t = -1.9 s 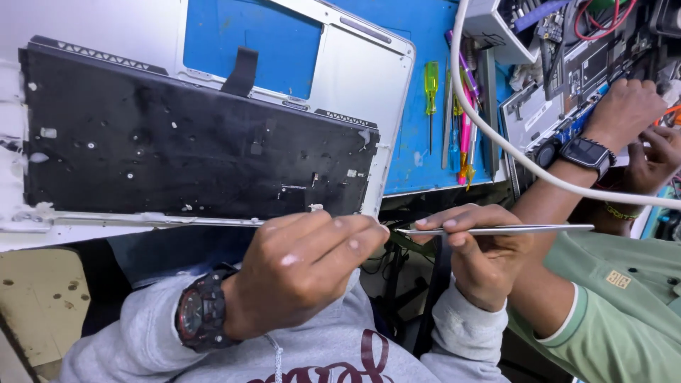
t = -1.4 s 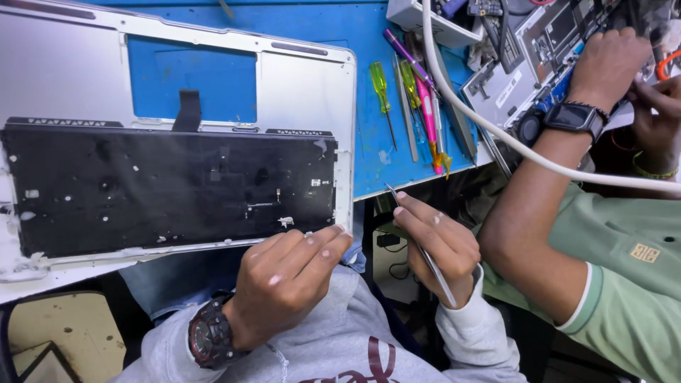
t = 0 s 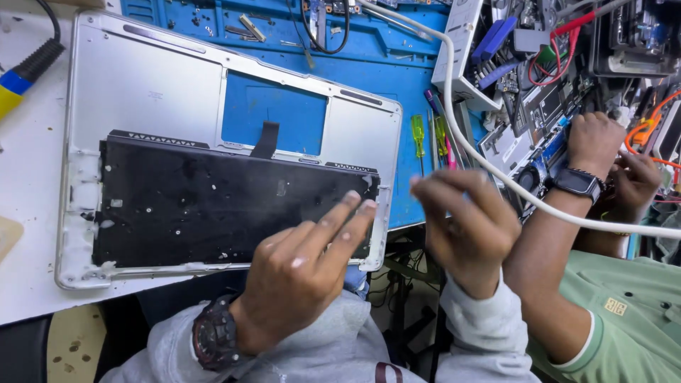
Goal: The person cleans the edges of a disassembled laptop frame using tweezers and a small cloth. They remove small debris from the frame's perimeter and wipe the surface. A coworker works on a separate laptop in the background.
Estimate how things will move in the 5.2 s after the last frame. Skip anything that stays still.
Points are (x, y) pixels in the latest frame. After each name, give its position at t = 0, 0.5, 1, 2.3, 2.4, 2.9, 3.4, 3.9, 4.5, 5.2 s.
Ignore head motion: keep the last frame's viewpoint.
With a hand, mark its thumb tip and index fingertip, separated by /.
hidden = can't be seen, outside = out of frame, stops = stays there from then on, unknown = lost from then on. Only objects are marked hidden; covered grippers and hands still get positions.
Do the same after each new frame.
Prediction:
left hand: (335, 229)/(371, 204) (330, 209)/(346, 194) (329, 206)/(344, 194) (336, 201)/(345, 190) (336, 200)/(345, 189) (336, 198)/(345, 189) (337, 199)/(345, 190) (332, 203)/(344, 192) (329, 206)/(343, 195) (327, 206)/(341, 193)
right hand: (418, 185)/(419, 183) (377, 83)/(374, 86) (381, 86)/(380, 87) (388, 88)/(390, 85) (392, 90)/(393, 86) (393, 100)/(398, 92) (409, 98)/(418, 95) (414, 99)/(430, 101) (417, 99)/(426, 107) (411, 119)/(411, 121)

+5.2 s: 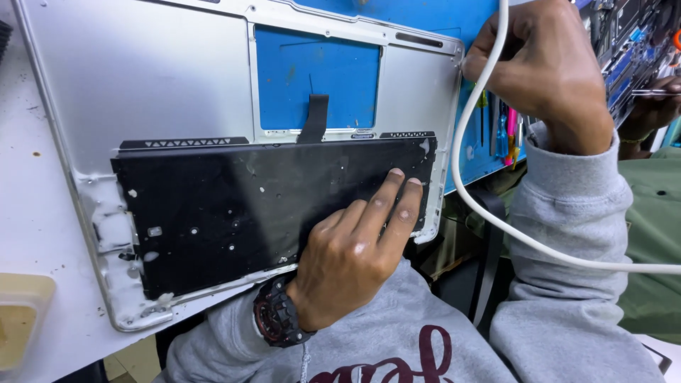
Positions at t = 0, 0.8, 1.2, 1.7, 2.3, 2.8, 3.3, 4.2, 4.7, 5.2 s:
small crumpled white cloth: hidden hidden hidden hidden hidden hidden (437, 268) (472, 46) (432, 45) (444, 38)
left hand: (398, 200)/(414, 184) (405, 197)/(418, 182) (401, 196)/(417, 184) (413, 198)/(419, 180) (422, 198)/(420, 179) (424, 197)/(420, 179) (509, 346)/(450, 196) (413, 205)/(419, 168) (412, 203)/(412, 162) (410, 202)/(414, 163)
right hand: (472, 65)/(473, 68) (473, 63)/(485, 64) (465, 87)/(480, 82) (449, 109)/(460, 119) (458, 146)/(463, 148) (483, 140)/(469, 137) (438, 297)/(420, 252) (474, 46)/(475, 33) (448, 48)/(434, 31) (471, 40)/(470, 49)

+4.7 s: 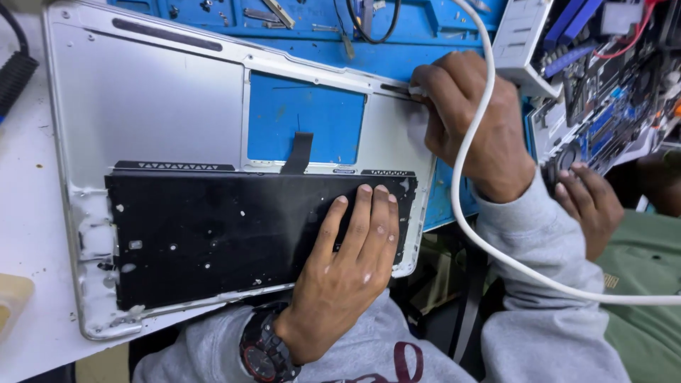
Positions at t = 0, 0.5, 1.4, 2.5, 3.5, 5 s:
small crumpled white cloth: (418, 93) (433, 87) (456, 97) (440, 96) (448, 122) (442, 147)
right hand: (433, 96)/(421, 81) (457, 91)/(454, 99) (467, 95)/(455, 86) (456, 87)/(450, 92) (454, 119)/(461, 127) (452, 142)/(449, 145)

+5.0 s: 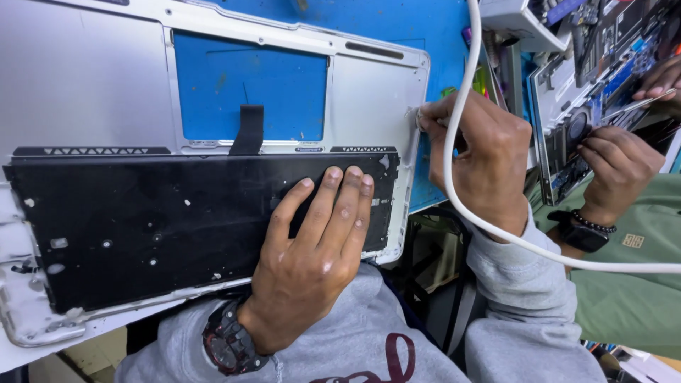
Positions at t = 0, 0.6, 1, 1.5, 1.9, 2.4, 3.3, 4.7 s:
small crumpled white cloth: (419, 118) (419, 110) (420, 110) (410, 167) (410, 185) (413, 155) (409, 223) (403, 300)
left hand: (356, 215)/(368, 179) (356, 211)/(369, 183) (359, 213)/(371, 181) (355, 230)/(370, 186) (355, 237)/(368, 185) (358, 222)/(373, 180) (351, 233)/(376, 181) (361, 227)/(378, 179)
right hand: (431, 111)/(427, 116) (449, 124)/(425, 114) (450, 117)/(434, 118) (447, 181)/(428, 182) (437, 196)/(426, 201) (450, 164)/(429, 164) (437, 232)/(423, 241) (384, 292)/(388, 295)

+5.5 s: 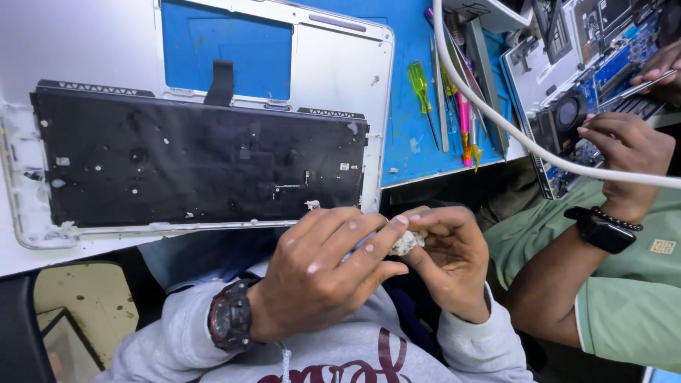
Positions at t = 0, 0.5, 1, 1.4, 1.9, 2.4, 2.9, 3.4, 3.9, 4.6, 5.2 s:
small crumpled white cloth: (405, 242) (424, 283) (402, 232) (364, 229) (362, 232) (375, 218) (368, 227) (378, 223) (373, 221) (372, 228) (355, 226)
left hand: (410, 263)/(403, 223) (394, 275)/(393, 269) (335, 209)/(340, 198) (324, 203)/(328, 190) (326, 210)/(328, 193) (321, 205)/(331, 193) (320, 209)/(329, 198) (332, 197)/(332, 192) (331, 194)/(332, 189) (342, 195)/(342, 196) (340, 200)/(343, 196)
right hand: (407, 247)/(419, 223) (413, 269)/(408, 272) (401, 234)/(402, 212) (368, 232)/(369, 223) (372, 237)/(363, 230) (379, 225)/(375, 222) (367, 232)/(366, 229) (393, 230)/(371, 225) (385, 220)/(370, 227) (385, 231)/(369, 231) (353, 235)/(349, 232)

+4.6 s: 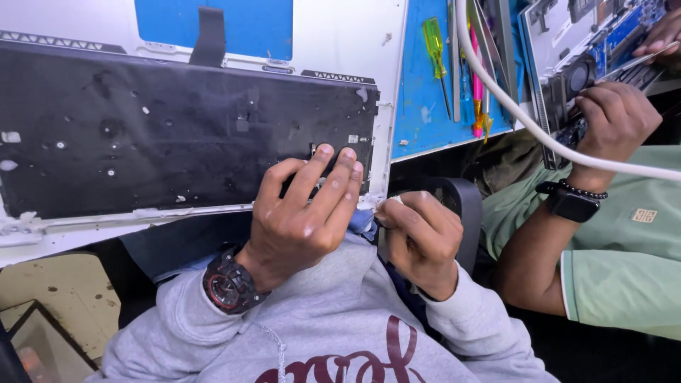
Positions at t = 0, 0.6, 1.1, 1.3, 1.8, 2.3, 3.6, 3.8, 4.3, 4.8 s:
small crumpled white cloth: (386, 204) (370, 203) (374, 205) (420, 213) (363, 198) (365, 203) (375, 195) hidden hidden hidden
left hand: (358, 170)/(357, 170) (357, 175)/(358, 170) (364, 176)/(364, 169) (361, 179)/(364, 168) (347, 164)/(349, 160) (332, 171)/(333, 157) (327, 179)/(330, 154) (328, 176)/(324, 150) (327, 169)/(326, 157) (328, 169)/(331, 153)
right hand: (401, 207)/(383, 208) (369, 213)/(363, 210) (370, 219)/(366, 216) (431, 217)/(433, 197) (386, 207)/(366, 200) (372, 222)/(360, 203) (385, 208)/(361, 196) (381, 204)/(355, 203) (399, 212)/(358, 205) (405, 210)/(364, 202)

